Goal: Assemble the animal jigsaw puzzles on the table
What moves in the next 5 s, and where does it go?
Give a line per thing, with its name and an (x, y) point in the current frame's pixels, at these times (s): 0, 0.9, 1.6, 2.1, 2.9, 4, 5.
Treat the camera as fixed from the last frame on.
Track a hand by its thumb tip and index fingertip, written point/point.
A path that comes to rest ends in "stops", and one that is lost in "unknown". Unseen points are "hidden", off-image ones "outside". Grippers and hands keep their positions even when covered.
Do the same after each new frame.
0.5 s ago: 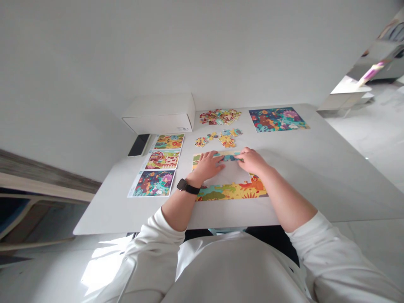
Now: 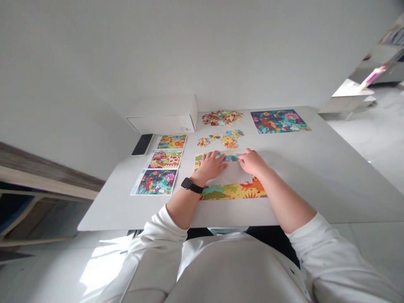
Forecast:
yellow and red patterned puzzle piece: (203, 142) (203, 142) (203, 142) (203, 142) (201, 144) (217, 143) (234, 153)
left hand: (225, 164)/(225, 156) (218, 161)/(218, 158) (215, 162)/(213, 155) (208, 168)/(209, 155) (204, 147)/(204, 142) (218, 151)/(216, 138) (204, 142)/(204, 152)
right hand: (240, 160)/(236, 158) (241, 159)/(239, 156) (235, 163)/(232, 157) (235, 164)/(232, 155) (236, 161)/(232, 154) (236, 152)/(234, 149) (236, 148)/(240, 149)

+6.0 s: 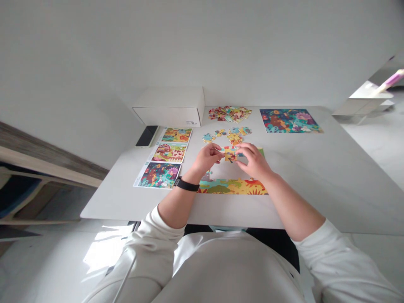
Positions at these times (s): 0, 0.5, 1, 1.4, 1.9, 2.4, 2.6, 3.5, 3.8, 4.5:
yellow and red patterned puzzle piece: (230, 155) (234, 152) (227, 162) stops
light blue puzzle piece: (208, 137) (208, 137) (208, 137) (208, 137) (208, 137) (208, 137) (208, 137) (208, 137) (209, 136) (230, 139)
left hand: (227, 154)/(220, 150) (220, 151)/(217, 146) (223, 166)/(226, 159) (223, 166)/(226, 161) (223, 166)/(227, 160) (223, 166)/(229, 160) (222, 166)/(230, 162) (205, 139)/(202, 132) (209, 143)/(203, 138) (225, 139)/(219, 141)
right hand: (237, 160)/(234, 155) (238, 159)/(235, 153) (232, 166)/(228, 160) (231, 166)/(228, 160) (231, 165)/(227, 161) (230, 165)/(226, 161) (230, 168)/(226, 162) (236, 158)/(232, 155) (248, 146)/(243, 145) (245, 145)/(242, 145)

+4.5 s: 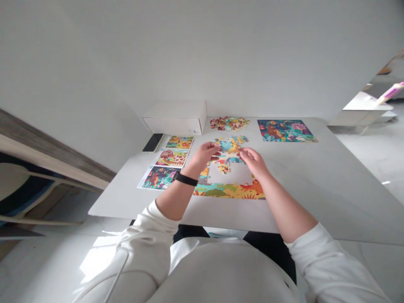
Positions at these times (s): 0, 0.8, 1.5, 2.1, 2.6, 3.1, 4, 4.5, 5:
light blue puzzle piece: (225, 146) (232, 155) (229, 158) (231, 157) (232, 159) (233, 161) (223, 153) (233, 165) (233, 166)
left hand: (222, 146)/(217, 149) (229, 159)/(225, 160) (228, 156)/(224, 160) (228, 157)/(224, 159) (229, 158)/(224, 161) (231, 160)/(227, 162) (222, 162)/(221, 153) (229, 173)/(230, 161) (225, 174)/(229, 165)
right hand: (240, 152)/(238, 152) (238, 154)/(241, 156) (233, 160)/(235, 160) (235, 159)/(237, 159) (249, 154)/(248, 148) (239, 168)/(233, 158) (244, 163)/(240, 154) (240, 172)/(234, 166) (240, 173)/(235, 168)

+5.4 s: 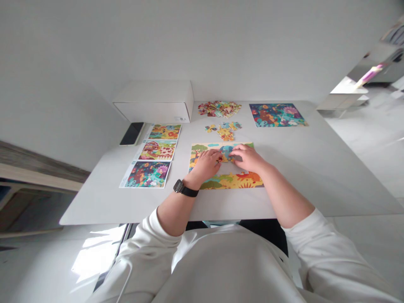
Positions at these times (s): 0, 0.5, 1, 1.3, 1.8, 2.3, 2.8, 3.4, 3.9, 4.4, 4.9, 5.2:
yellow puzzle piece with dark blue patch: (211, 128) (211, 128) (211, 128) (211, 128) (211, 128) (211, 128) (210, 129) (206, 125) (220, 150) (222, 154) (224, 153) (226, 152)
left hand: (219, 163)/(224, 157) (220, 164)/(224, 158) (220, 165)/(224, 157) (220, 165)/(224, 159) (220, 165)/(224, 158) (210, 142)/(212, 137) (208, 133)/(204, 129) (203, 127)/(200, 129) (215, 151)/(211, 155) (218, 154)/(212, 159) (221, 156)/(214, 160) (217, 153)/(211, 156)
right hand: (234, 161)/(228, 157) (234, 160)/(228, 157) (234, 160)/(227, 158) (231, 162)/(226, 160) (229, 163)/(226, 163) (233, 153)/(229, 154) (238, 148)/(233, 149) (235, 150)/(231, 152) (227, 159)/(227, 147) (226, 162)/(225, 156) (229, 161)/(225, 157) (232, 160)/(229, 154)

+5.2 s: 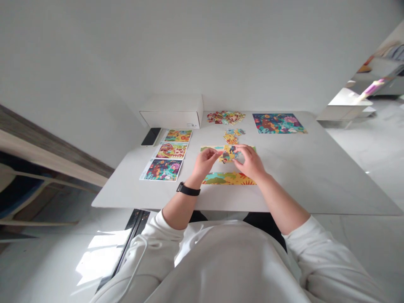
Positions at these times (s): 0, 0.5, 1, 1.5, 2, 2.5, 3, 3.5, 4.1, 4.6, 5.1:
yellow puzzle piece with dark blue patch: (230, 151) (227, 159) (225, 165) stops
left hand: (222, 152)/(217, 155) (221, 167)/(221, 162) (221, 172)/(223, 166) (220, 173)/(224, 167) (220, 171)/(222, 167) (219, 171)/(223, 168) (219, 171)/(222, 170) (219, 170)/(222, 168) (217, 170)/(216, 161) (215, 165)/(216, 158) (190, 143)/(194, 154)
right hand: (235, 160)/(233, 154) (234, 167)/(231, 162) (230, 171)/(228, 166) (229, 171)/(227, 167) (229, 171)/(225, 168) (229, 171)/(224, 170) (229, 172)/(225, 172) (229, 173)/(225, 173) (246, 161)/(244, 157) (246, 162)/(243, 159) (246, 150)/(243, 146)

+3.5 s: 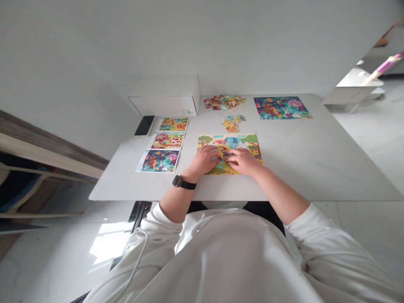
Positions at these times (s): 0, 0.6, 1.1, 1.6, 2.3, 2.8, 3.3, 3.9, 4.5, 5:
orange and yellow puzzle piece: (231, 128) (231, 128) (231, 128) (231, 128) (233, 128) (237, 125) (236, 135) (220, 147) stops
left hand: (218, 160)/(221, 157) (215, 160)/(215, 150) (214, 155)/(215, 147) (186, 131)/(191, 144) (184, 129)/(193, 142) (189, 130)/(195, 141) (202, 137)/(200, 142) (216, 149)/(212, 145) (213, 149)/(209, 144) (208, 146)/(205, 140)
right hand: (229, 163)/(224, 163) (246, 150)/(244, 145) (246, 151)/(243, 147) (246, 138)/(243, 134) (235, 133)/(236, 127) (239, 124)/(244, 123) (240, 132)/(244, 131) (224, 146)/(227, 144) (224, 153)/(222, 144) (226, 153)/(221, 145)

